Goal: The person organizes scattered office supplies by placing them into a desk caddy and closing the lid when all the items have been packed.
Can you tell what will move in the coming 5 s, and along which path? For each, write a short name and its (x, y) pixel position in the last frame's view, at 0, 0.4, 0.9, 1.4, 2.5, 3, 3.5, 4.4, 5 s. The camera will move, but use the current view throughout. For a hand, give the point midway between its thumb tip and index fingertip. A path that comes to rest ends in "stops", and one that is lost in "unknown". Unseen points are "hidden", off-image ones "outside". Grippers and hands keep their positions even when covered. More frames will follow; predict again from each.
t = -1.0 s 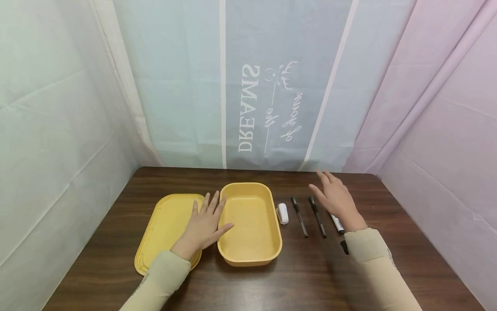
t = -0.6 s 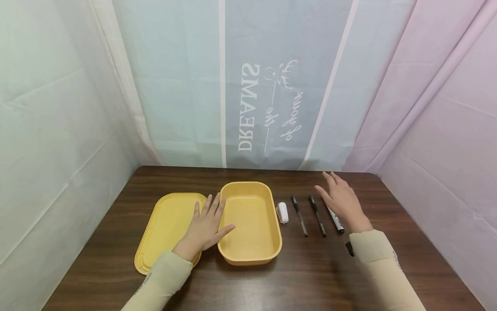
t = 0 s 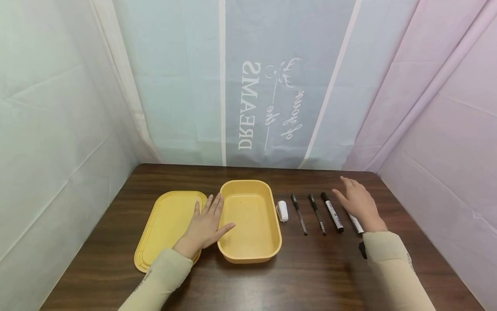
right hand: (344, 184) (352, 192) (356, 198) (359, 208) (359, 213) (359, 214) stops

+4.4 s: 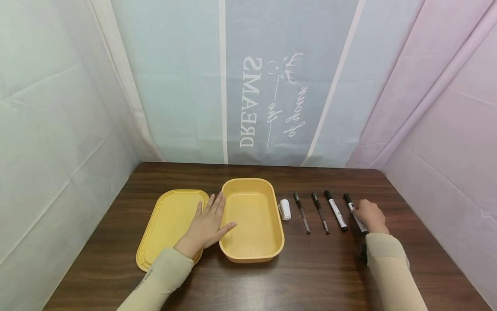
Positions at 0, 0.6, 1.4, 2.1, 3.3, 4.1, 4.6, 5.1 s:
white marker with black cap: (356, 213) (354, 213) (353, 211) (343, 202) (333, 198) (326, 196) (324, 195) (320, 192)
right hand: (363, 216) (363, 217) (360, 209) (349, 200) (339, 195) (332, 193) (329, 191) (325, 188)

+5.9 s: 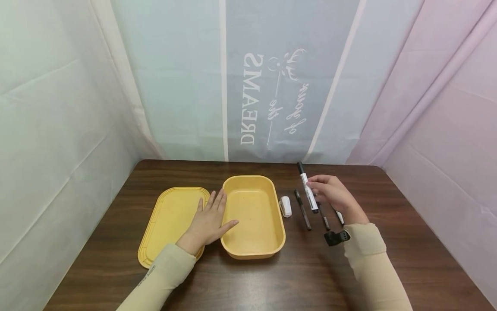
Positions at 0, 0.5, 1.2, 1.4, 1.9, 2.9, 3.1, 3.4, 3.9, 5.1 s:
white marker with black cap: (308, 188) (300, 187) (284, 189) (279, 191) (269, 193) (242, 191) (241, 197) (239, 207) (233, 214) (230, 217)
right hand: (312, 183) (304, 183) (287, 186) (282, 187) (272, 189) (243, 189) (242, 195) (240, 207) (235, 214) (234, 215)

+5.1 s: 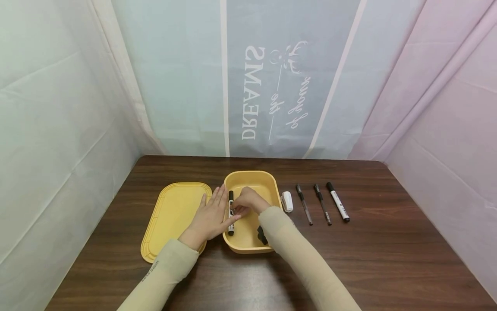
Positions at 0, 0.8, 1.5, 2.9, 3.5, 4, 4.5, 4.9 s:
right hand: (235, 210) (238, 204) (253, 184) (293, 180) (302, 182) (312, 180) (316, 178) (324, 178)

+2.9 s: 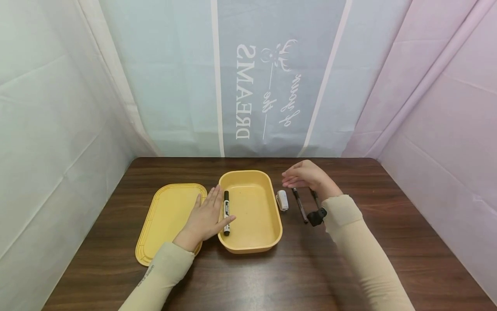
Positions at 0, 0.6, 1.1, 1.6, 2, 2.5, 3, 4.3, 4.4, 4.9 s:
right hand: (288, 175) (297, 177) (306, 174) (311, 173) (318, 172) (326, 178) (330, 181) (339, 186) stops

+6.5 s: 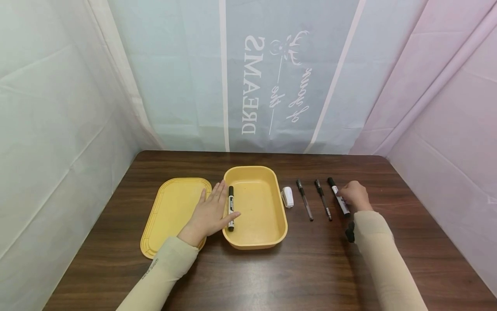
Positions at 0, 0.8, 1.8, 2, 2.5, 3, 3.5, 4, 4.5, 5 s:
right hand: (347, 199) (345, 199) (345, 199) (344, 199) (344, 200) (344, 200) (344, 200) (343, 200) (341, 197) (336, 192)

